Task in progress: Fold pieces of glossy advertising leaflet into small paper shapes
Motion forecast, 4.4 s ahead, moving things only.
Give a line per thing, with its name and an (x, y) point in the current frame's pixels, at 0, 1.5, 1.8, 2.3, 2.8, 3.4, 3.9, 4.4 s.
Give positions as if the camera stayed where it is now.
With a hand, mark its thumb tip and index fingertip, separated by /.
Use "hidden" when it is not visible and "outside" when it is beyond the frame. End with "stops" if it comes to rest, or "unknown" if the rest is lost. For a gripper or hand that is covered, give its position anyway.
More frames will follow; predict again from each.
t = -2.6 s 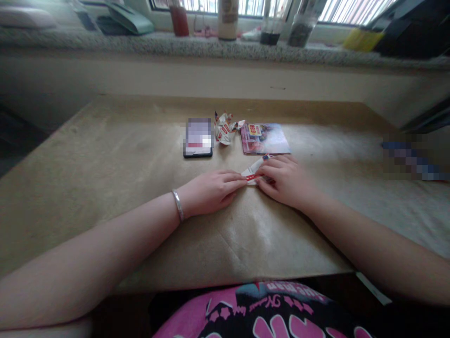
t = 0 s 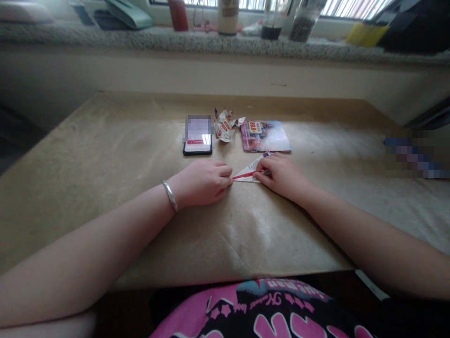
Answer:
left hand: (227, 186)/(226, 187) (226, 185)/(231, 185) (223, 183)/(228, 186) (236, 191)/(243, 184) (240, 195)/(248, 180) (240, 194)/(248, 180) (238, 192)/(251, 181) (237, 190)/(247, 182)
right hand: (254, 174)/(258, 175) (254, 174)/(259, 175) (255, 174)/(259, 175) (254, 174)/(259, 175) (262, 173)/(265, 172) (257, 182)/(253, 183) (258, 182)/(247, 182) (268, 183)/(260, 187)

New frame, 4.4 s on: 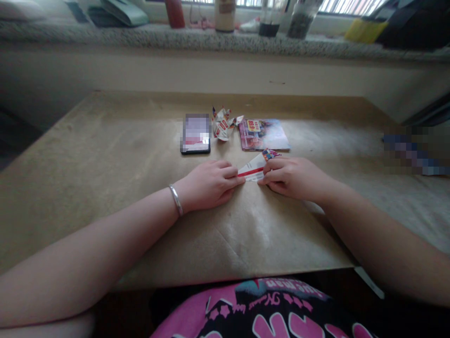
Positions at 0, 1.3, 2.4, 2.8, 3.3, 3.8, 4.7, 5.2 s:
left hand: (236, 189)/(246, 182) (218, 181)/(230, 184) (226, 180)/(236, 177) (237, 188)/(245, 181) (237, 189)/(247, 183) (222, 188)/(239, 185) (218, 180)/(226, 181) (226, 185)/(236, 178)
right hand: (267, 182)/(260, 187) (291, 185)/(284, 190) (284, 178)/(275, 168) (274, 183)/(264, 180) (273, 182)/(264, 182) (273, 182)/(264, 182) (275, 181)/(270, 171) (265, 178)/(256, 178)

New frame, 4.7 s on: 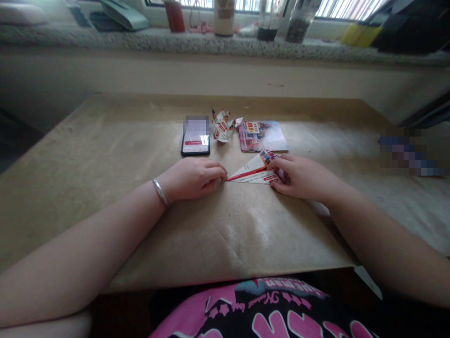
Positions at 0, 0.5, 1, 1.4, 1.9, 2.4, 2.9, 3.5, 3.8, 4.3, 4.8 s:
glossy leaflet sheet with red border and creases: (257, 170) (252, 166) (248, 162) (252, 164) (256, 165) (257, 165) (254, 167) (251, 168) (249, 166) (243, 167) (243, 171)
left hand: (217, 180)/(225, 181) (224, 186)/(234, 179) (227, 185)/(235, 180) (224, 185)/(229, 182) (220, 184)/(224, 185) (221, 183)/(225, 186) (220, 185)/(226, 188) (225, 180)/(237, 177) (224, 177)/(234, 177) (225, 181)/(237, 177) (227, 185)/(245, 176)
right hand: (273, 182)/(268, 172) (263, 178)/(254, 179) (255, 181)/(243, 178) (271, 180)/(255, 179) (285, 173)/(274, 179) (290, 171)/(283, 180) (266, 171)/(263, 162) (273, 166)/(272, 166) (271, 166)/(269, 169) (270, 170)/(263, 171) (263, 181)/(255, 177)

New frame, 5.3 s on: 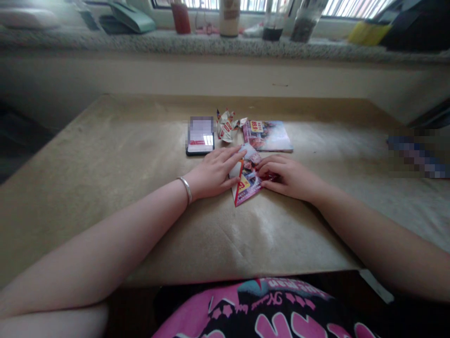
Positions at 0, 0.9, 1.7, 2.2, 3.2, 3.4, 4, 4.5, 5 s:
glossy leaflet sheet with red border and creases: (247, 174) (246, 175) (245, 165) (243, 163) (242, 165) (242, 164) (243, 170) (243, 170) (242, 165)
left hand: (239, 179)/(245, 153) (226, 175)/(230, 174) (217, 176)/(214, 179) (223, 170)/(225, 158) (217, 172)/(220, 167) (216, 172)/(224, 160) (229, 181)/(235, 183) (236, 203)/(242, 198) (233, 193)/(239, 190)
right hand: (261, 185)/(259, 180) (267, 188)/(252, 180) (273, 174)/(271, 179) (265, 169)/(265, 166) (273, 173)/(266, 165) (268, 172)/(265, 163) (264, 189)/(262, 186) (263, 190)/(261, 188) (263, 185)/(258, 182)

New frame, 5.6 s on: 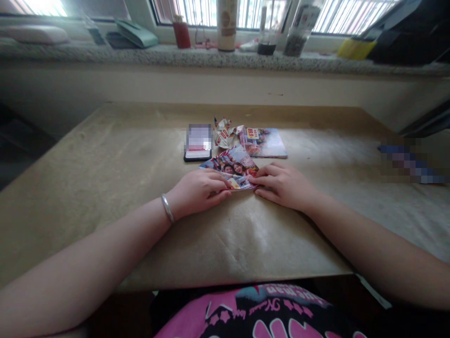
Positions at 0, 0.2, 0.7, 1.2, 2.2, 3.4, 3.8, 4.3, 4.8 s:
left hand: (229, 193)/(231, 194) (227, 187)/(229, 188) (224, 181)/(220, 184) (222, 177)/(218, 178) (222, 178)/(222, 177) (225, 185)/(225, 179) (224, 186)/(224, 180) (228, 188)/(229, 182) (232, 190)/(238, 181)
right hand: (256, 191)/(249, 182) (257, 190)/(253, 186) (257, 184)/(253, 182) (255, 185)/(246, 183) (253, 184)/(244, 180) (255, 184)/(247, 181) (255, 184)/(248, 182) (260, 183)/(252, 184) (263, 183)/(254, 183)

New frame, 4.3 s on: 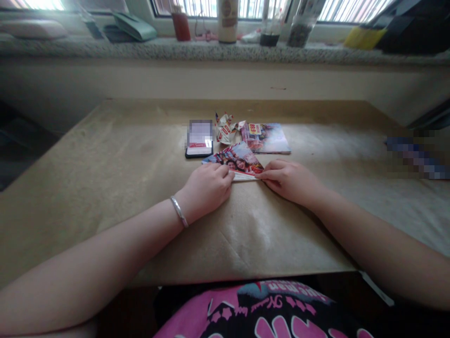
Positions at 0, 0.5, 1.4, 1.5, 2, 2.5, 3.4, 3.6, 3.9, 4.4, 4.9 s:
left hand: (231, 184)/(231, 178) (234, 186)/(241, 177) (229, 188)/(242, 177) (229, 188)/(241, 177) (229, 188)/(241, 177) (229, 188)/(241, 177) (231, 191)/(242, 177) (229, 193)/(244, 180) (228, 192)/(244, 182) (218, 187)/(226, 189) (207, 187)/(215, 193)
right hand: (263, 179)/(255, 180) (267, 178)/(257, 179) (273, 178)/(260, 181) (275, 177)/(264, 182) (283, 176)/(272, 183) (278, 176)/(264, 178) (259, 184)/(242, 183) (259, 182)/(242, 183) (260, 182)/(243, 183) (262, 182)/(247, 184) (263, 181)/(249, 185)

